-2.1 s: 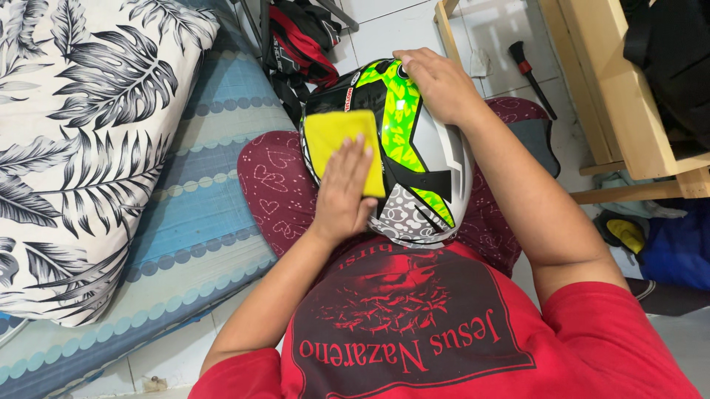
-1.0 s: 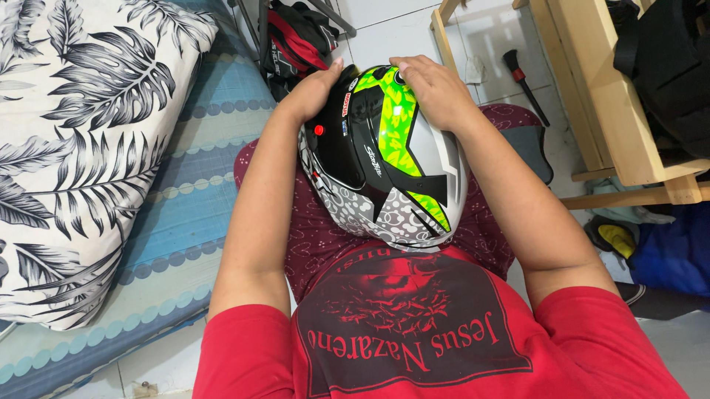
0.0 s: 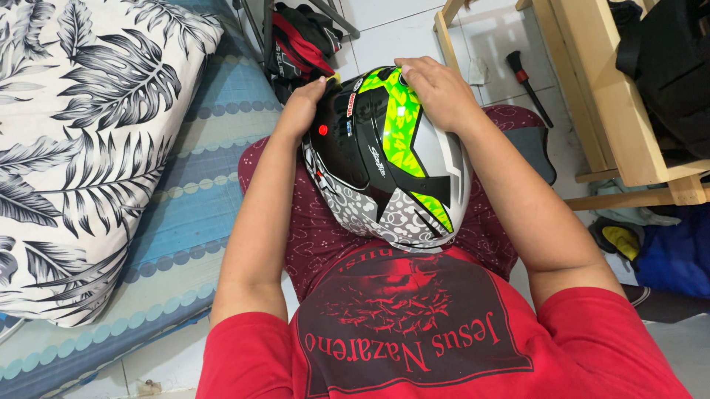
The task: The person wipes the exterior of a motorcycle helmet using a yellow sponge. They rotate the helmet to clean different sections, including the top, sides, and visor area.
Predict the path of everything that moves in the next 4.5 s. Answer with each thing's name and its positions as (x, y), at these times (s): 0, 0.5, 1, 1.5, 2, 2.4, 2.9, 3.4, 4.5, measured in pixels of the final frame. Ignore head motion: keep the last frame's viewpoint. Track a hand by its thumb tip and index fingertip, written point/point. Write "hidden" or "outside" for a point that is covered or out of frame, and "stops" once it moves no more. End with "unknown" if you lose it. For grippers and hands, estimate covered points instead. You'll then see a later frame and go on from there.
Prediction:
yellow sponge with black edging: (328, 81) (312, 102) (332, 81) (370, 67) (352, 76) (331, 88) (357, 79) hidden (319, 101)
left hand: (323, 77)/(336, 86) (309, 115)/(319, 93) (316, 70)/(346, 78) (372, 42)/(371, 63) (337, 68)/(366, 73) (330, 102)/(343, 81) (346, 83)/(360, 73) (367, 70)/(368, 90) (323, 118)/(333, 87)

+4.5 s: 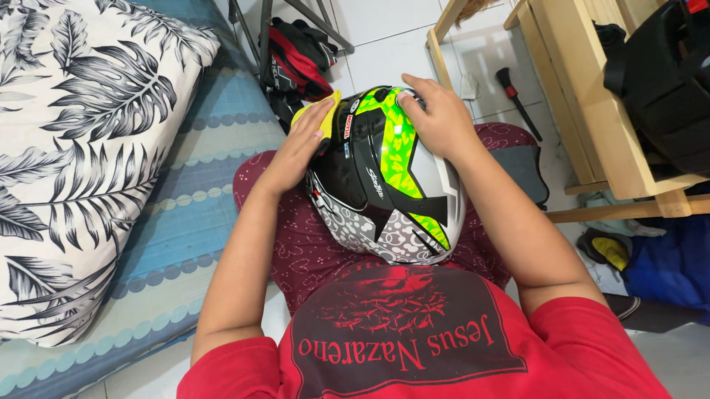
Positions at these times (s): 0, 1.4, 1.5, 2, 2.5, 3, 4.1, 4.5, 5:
yellow sponge with black edging: (316, 116) (353, 94) (350, 94) (326, 115) (318, 154) (328, 203) (298, 151) (298, 152) (287, 139)
left hand: (320, 133)/(330, 103) (347, 94)/(360, 104) (345, 94)/(366, 96) (331, 133)/(343, 100) (332, 180)/(340, 140) (349, 234)/(353, 200) (317, 155)/(315, 145) (317, 155)/(314, 144) (294, 139)/(276, 113)

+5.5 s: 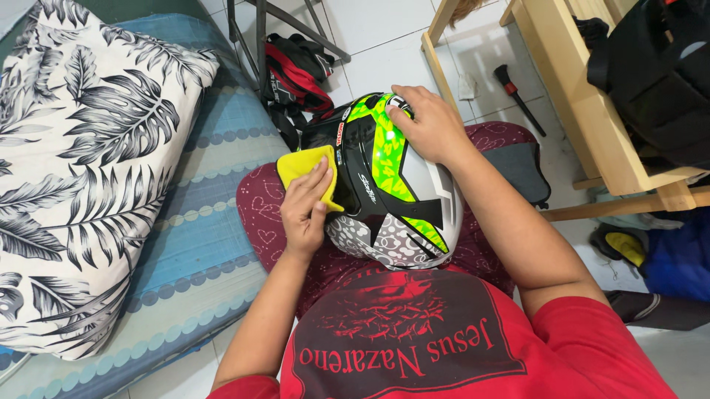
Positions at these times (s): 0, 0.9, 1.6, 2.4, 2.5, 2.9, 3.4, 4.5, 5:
yellow sponge with black edging: (308, 176) (310, 154) (310, 157) (309, 158) (310, 160) (309, 162) (311, 168) hidden hidden
left hand: (326, 198)/(331, 170) (313, 162)/(314, 151) (312, 161)/(313, 151) (312, 161)/(310, 150) (311, 160)/(310, 150) (310, 162)/(310, 152) (323, 182)/(327, 154) (356, 96)/(366, 104) (351, 101)/(365, 108)

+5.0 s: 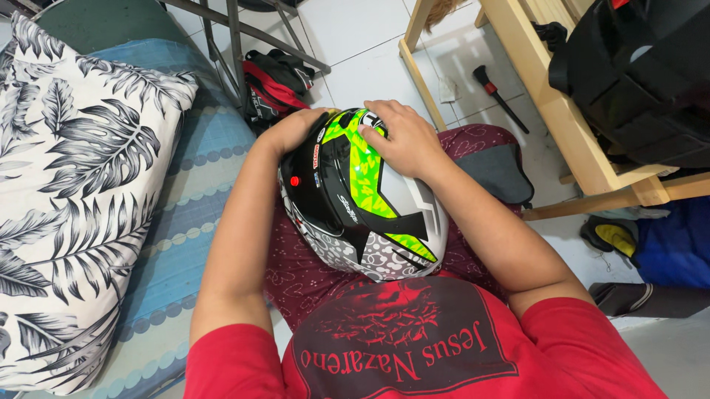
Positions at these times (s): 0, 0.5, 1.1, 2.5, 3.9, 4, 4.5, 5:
white and neon green motorcycle helmet: (364, 193) (362, 193) (362, 194) (378, 192) (393, 189) (395, 190) (381, 186) (385, 208)
yellow sponge with black edging: hidden (279, 145) (300, 203) (296, 196) (299, 159) (300, 160) (296, 159) (294, 176)
left hand: (326, 113)/(341, 119) (301, 149)/(308, 120) (324, 214)/(306, 172) (308, 207)/(293, 164) (291, 168)/(307, 147) (292, 169)/(306, 145) (285, 164)/(307, 153) (288, 189)/(300, 161)
right hand: (364, 130)/(367, 104) (364, 128)/(366, 104) (366, 124)/(368, 101) (443, 104)/(421, 122) (439, 94)/(451, 119) (444, 94)/(449, 116) (449, 96)/(409, 106) (435, 118)/(423, 115)

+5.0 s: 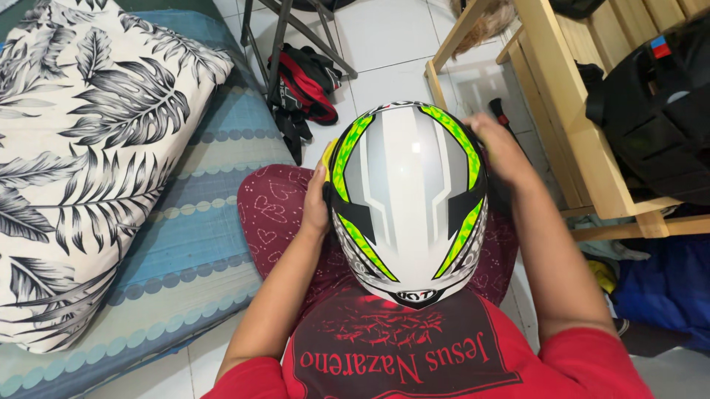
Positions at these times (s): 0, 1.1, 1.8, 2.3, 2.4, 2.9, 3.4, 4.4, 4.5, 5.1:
yellow sponge with black edging: (328, 156) (423, 150) (413, 131) (404, 114) (399, 113) (392, 131) (362, 136) (398, 127) (396, 127) (407, 183)
left hand: (323, 166)/(335, 144) (440, 172)/(447, 138) (354, 127)/(371, 113) (355, 118)/(375, 109) (351, 123)/(367, 106) (354, 120)/(371, 114) (321, 148)/(345, 128) (390, 138)/(395, 98) (384, 144)/(394, 104) (419, 209)/(428, 164)
right hand: (470, 126)/(455, 123) (467, 118)/(448, 101) (409, 138)/(419, 101) (400, 103)/(411, 87) (394, 112)/(407, 92) (395, 133)/(381, 101) (343, 157)/(342, 122) (420, 87)/(418, 57) (428, 98)/(415, 87) (427, 105)/(409, 100)

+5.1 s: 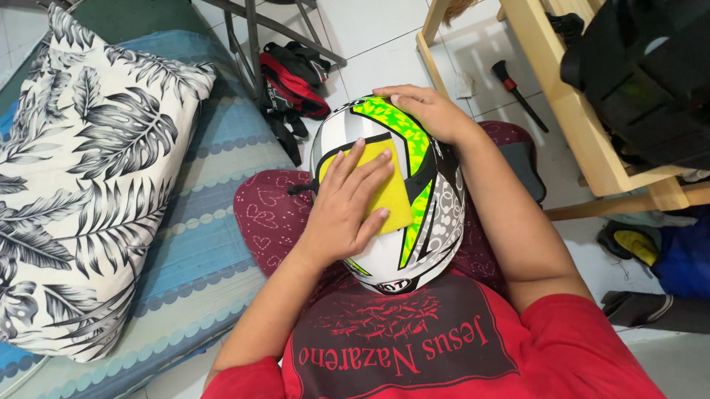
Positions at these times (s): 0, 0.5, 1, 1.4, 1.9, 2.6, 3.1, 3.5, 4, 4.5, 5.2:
yellow sponge with black edging: (365, 186) (348, 150) (360, 221) (380, 160) (341, 127) (333, 161) (382, 163) (389, 118) (344, 113) (324, 130) (402, 110)
left hand: (382, 210)/(383, 165) (352, 161)/(351, 113) (382, 250)/(390, 203) (405, 187)/(409, 134) (343, 127)/(348, 95) (336, 188)/(333, 134) (400, 180)/(410, 137) (389, 115)/(395, 94) (333, 112)/(350, 106) (319, 121)/(340, 125) (395, 105)/(394, 94)
right hand: (393, 99)/(376, 96) (391, 104)/(377, 98) (394, 105)/(379, 98) (401, 102)/(386, 94) (399, 102)/(384, 95) (401, 103)/(385, 95) (403, 104)/(387, 97) (412, 89)/(390, 94) (406, 95)/(389, 95) (406, 94)/(389, 94) (430, 75)/(398, 80)

